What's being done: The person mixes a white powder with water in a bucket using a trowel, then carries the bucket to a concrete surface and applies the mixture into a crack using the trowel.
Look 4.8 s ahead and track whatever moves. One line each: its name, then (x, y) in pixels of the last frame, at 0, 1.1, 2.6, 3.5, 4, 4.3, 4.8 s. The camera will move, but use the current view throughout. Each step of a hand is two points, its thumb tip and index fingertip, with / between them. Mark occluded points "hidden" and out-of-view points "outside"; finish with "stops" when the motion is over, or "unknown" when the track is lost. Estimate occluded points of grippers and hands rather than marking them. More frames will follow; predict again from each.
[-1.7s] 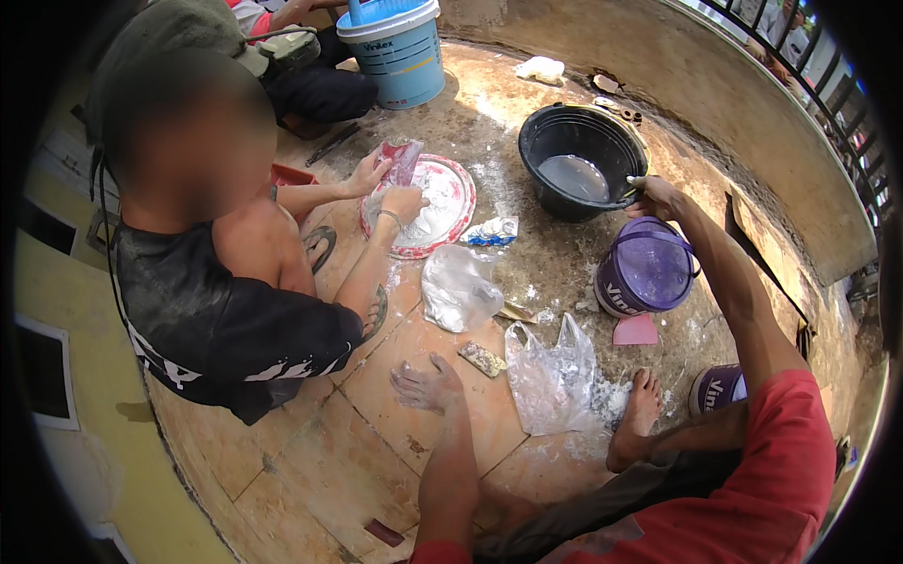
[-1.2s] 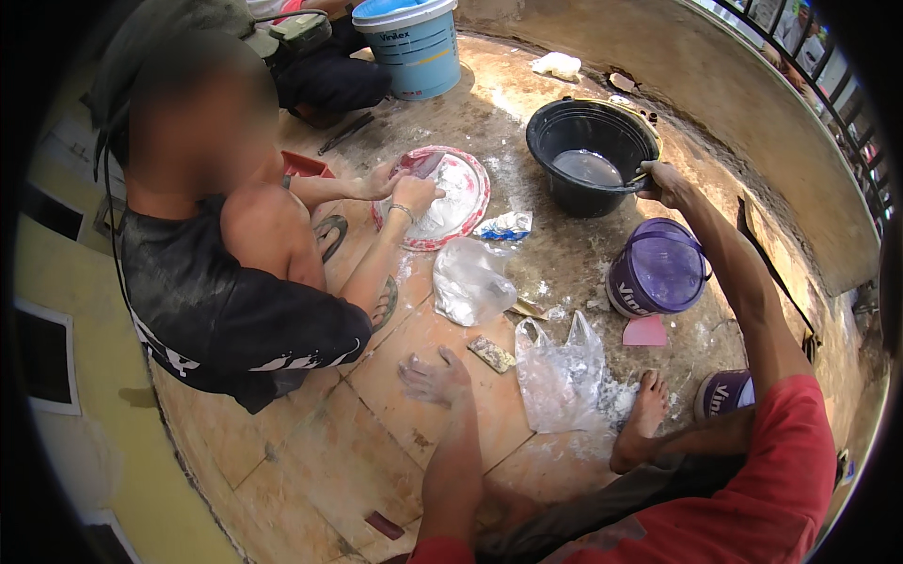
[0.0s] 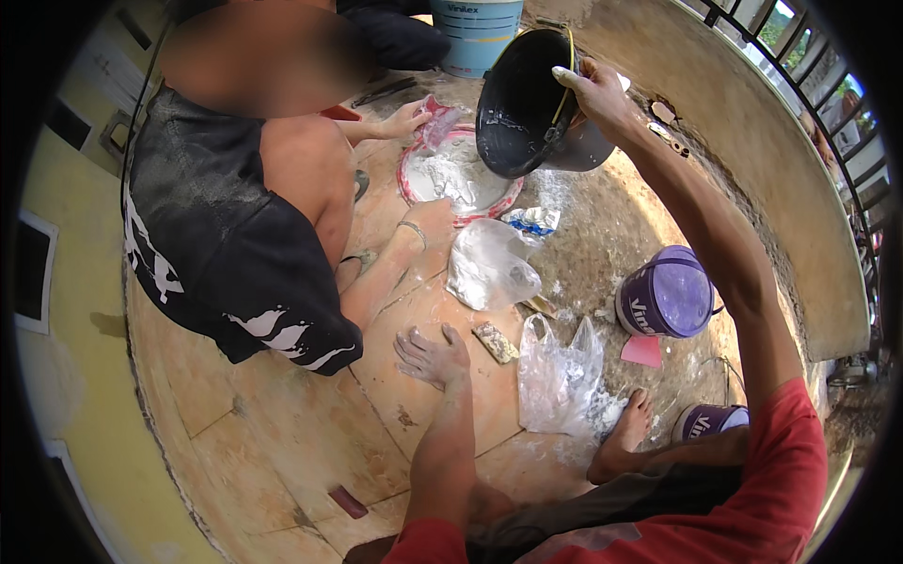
black plastic bucket with yellow handle: (543, 106) (504, 102) (625, 187) stops
right hand: (552, 67)/(564, 81) (506, 64)/(522, 75) (674, 209)/(671, 227) stops

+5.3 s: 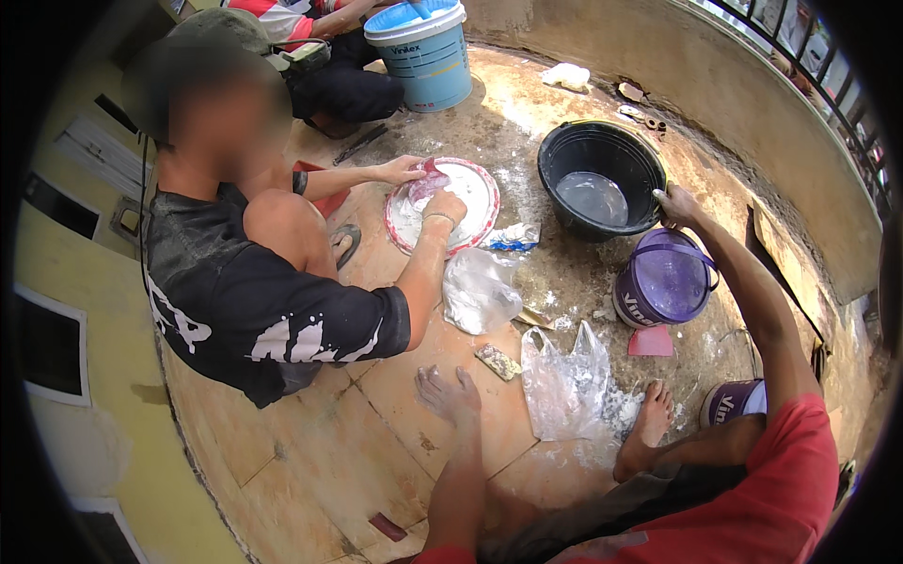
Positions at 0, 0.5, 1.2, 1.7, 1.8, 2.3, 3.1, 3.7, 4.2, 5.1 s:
black plastic bucket with yellow handle: (601, 179) (602, 179) (601, 179) (604, 178) (600, 180) (604, 178) (544, 136) (496, 141) (483, 140) (492, 136)
right hand: (654, 188)/(663, 202) (656, 189)/(666, 204) (653, 189)/(665, 201) (657, 189)/(669, 199) (652, 190)/(663, 202) (657, 186)/(657, 196) (581, 114)/(588, 117) (513, 125)/(525, 121) (488, 129)/(510, 126) (514, 118)/(528, 118)

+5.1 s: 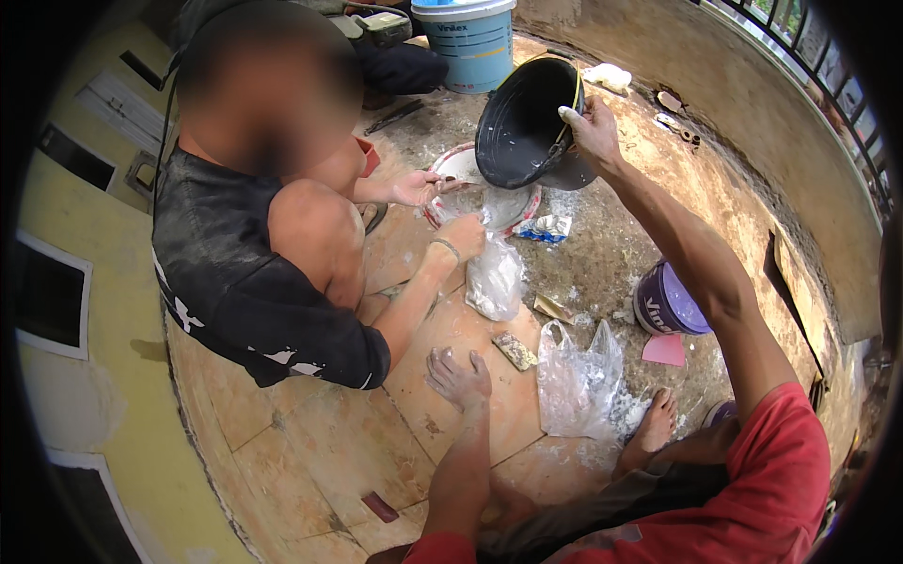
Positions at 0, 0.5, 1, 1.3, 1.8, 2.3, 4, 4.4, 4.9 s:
black plastic bucket with yellow handle: (536, 124) (636, 160) (659, 175) stops
right hand: (561, 109)/(574, 112) (681, 142)/(680, 147) (704, 198)/(699, 197) (700, 200)/(694, 201) (702, 202)/(693, 203) (705, 199)/(697, 202) (702, 205)/(694, 208) (706, 201)/(696, 215) (654, 444)/(652, 465)

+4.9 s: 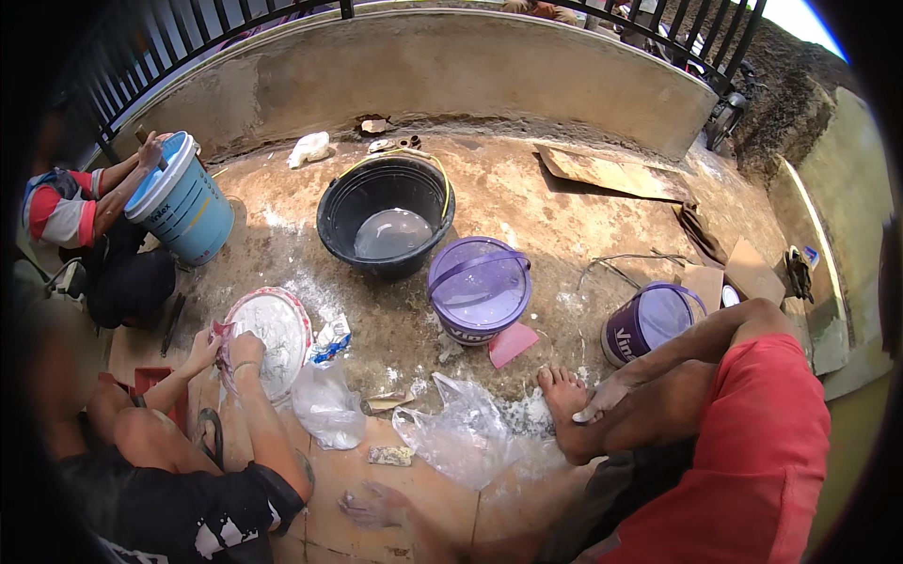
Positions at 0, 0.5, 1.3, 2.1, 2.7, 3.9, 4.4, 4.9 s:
purple lidded paint pail: (478, 289) (478, 289) (478, 289) (478, 289) (468, 289) (528, 233) stops
red plastic scraper: (512, 344) (512, 344) (512, 344) (512, 344) (512, 344) (512, 344) (485, 357) (509, 320)
left hand: (361, 481)/(345, 495) (368, 480)/(349, 493) (369, 478)/(350, 490) (359, 484)/(345, 497) (359, 485)/(341, 499) (351, 398)/(325, 396) (348, 350)/(327, 323) (308, 373)/(293, 350)
right hand: (576, 413)/(594, 424) (586, 402)/(603, 416) (580, 402)/(600, 415) (567, 410)/(592, 422) (508, 324)/(507, 314) (563, 317)/(561, 307) (487, 352)/(486, 338) (512, 318)/(505, 312)

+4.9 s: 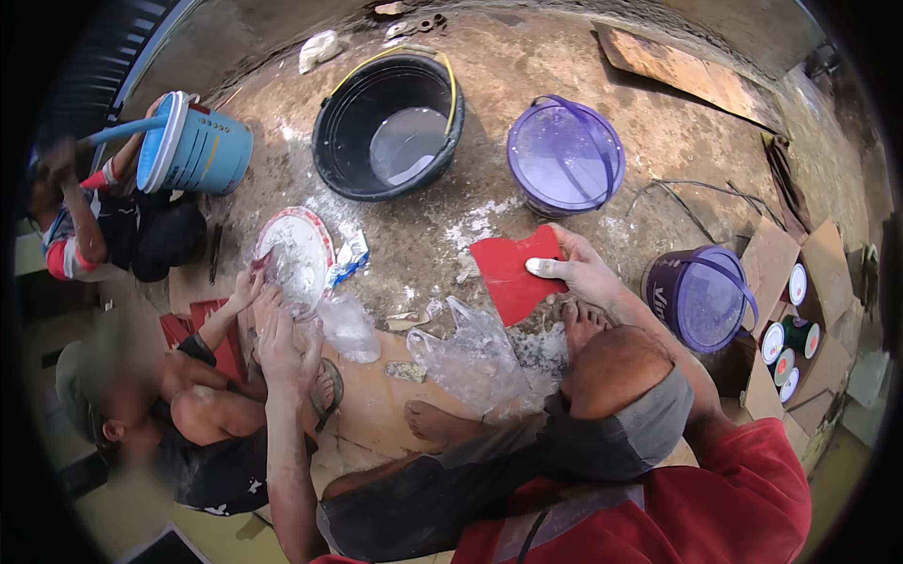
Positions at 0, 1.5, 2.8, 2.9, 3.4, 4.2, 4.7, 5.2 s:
red plastic scraper: (516, 272) (307, 227) (281, 276) (277, 251) (279, 225) (287, 268) (285, 274) (296, 281)
left hand: (311, 332)/(295, 312) (334, 354)/(333, 351) (265, 365)/(260, 349) (262, 364)/(256, 348) (258, 335)/(255, 334) (264, 327)/(260, 335) (333, 377)/(327, 368) (342, 387)/(334, 375)
right hand: (523, 269)/(519, 254) (308, 220)/(316, 218) (289, 259)/(283, 262) (290, 242)/(288, 239) (278, 223)/(280, 215) (302, 263)/(296, 262) (302, 265)/(297, 269) (307, 269)/(303, 275)

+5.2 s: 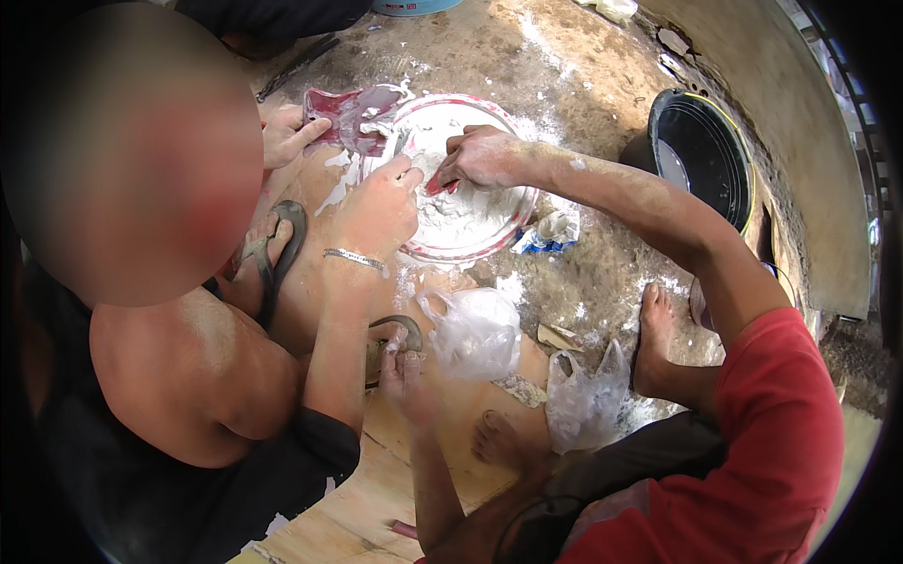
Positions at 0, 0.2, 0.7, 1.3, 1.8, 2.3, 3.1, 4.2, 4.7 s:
red plastic scraper: (440, 183) (430, 141) (451, 87) (361, 145) (402, 158) (446, 174) (429, 137) (513, 148) (477, 110)
left hand: (408, 357)/(397, 332) (416, 359)/(405, 336) (439, 309)/(416, 281) (472, 298)/(450, 273) (476, 296)/(449, 268) (471, 288)/(445, 258) (449, 274)/(429, 246) (433, 232)/(426, 221) (446, 241)/(439, 229)
right hand: (462, 181)/(444, 182) (449, 154)/(428, 155) (454, 98)/(447, 95) (374, 148)/(367, 143) (440, 180)/(429, 187) (470, 179)/(452, 172) (446, 136)/(432, 136) (497, 145)/(505, 151) (474, 107)/(482, 110)

